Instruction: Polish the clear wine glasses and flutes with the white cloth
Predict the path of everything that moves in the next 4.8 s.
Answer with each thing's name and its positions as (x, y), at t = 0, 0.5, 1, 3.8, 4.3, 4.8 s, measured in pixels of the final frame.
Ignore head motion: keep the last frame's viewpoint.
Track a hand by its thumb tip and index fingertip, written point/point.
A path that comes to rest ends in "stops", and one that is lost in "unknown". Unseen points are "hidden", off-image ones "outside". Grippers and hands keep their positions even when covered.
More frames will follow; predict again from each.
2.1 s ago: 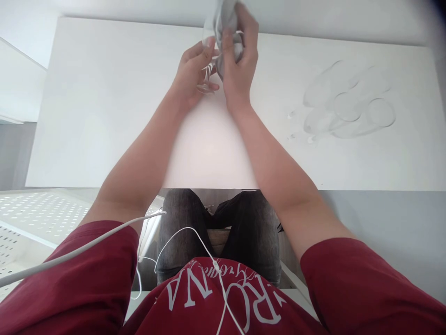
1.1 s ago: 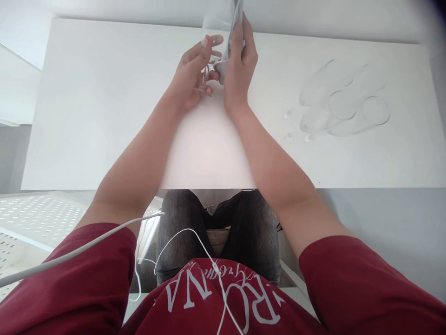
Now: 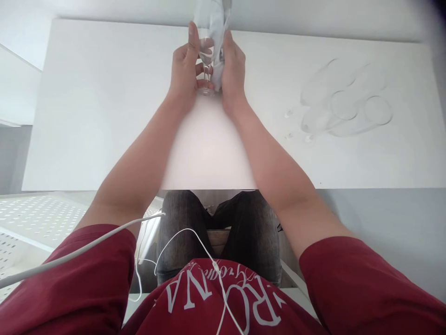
white cloth: (218, 45) (210, 51) hidden (211, 60) stops
left hand: (193, 16)/(210, 43) (196, 25)/(202, 22) (190, 24)/(200, 21) (185, 18)/(206, 28) (187, 19)/(204, 27) (180, 15)/(201, 22)
right hand: (234, 18)/(216, 52) (215, 20)/(207, 59) unknown

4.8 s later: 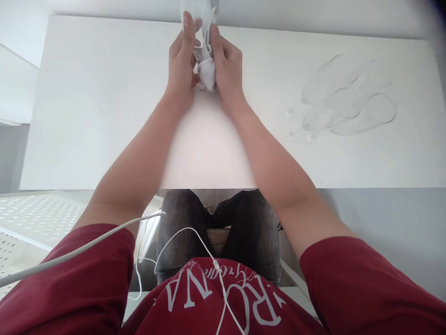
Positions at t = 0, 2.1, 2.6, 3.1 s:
clear wine glass: (198, 36) (194, 32) (188, 32) (188, 32)
white cloth: (208, 59) (200, 70) (200, 78) (198, 78)
left hand: (178, 10)/(200, 18) (176, 9)/(199, 2) (188, 11)/outside (187, 12)/(195, 0)
right hand: (212, 19)/(215, 58) (190, 43)/(204, 71) (193, 34)/(197, 51) (187, 39)/(200, 75)

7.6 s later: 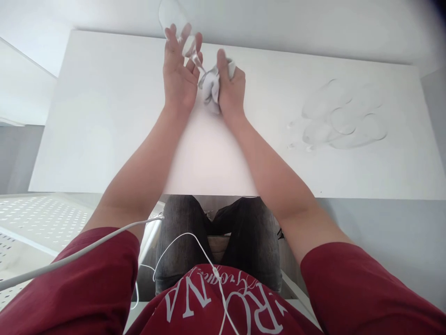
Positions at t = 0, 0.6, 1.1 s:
clear wine glass: (185, 41) (198, 41) (237, 76)
left hand: (166, 36)/(179, 25) (190, 38)/(183, 6) (174, 17)/(198, 37)

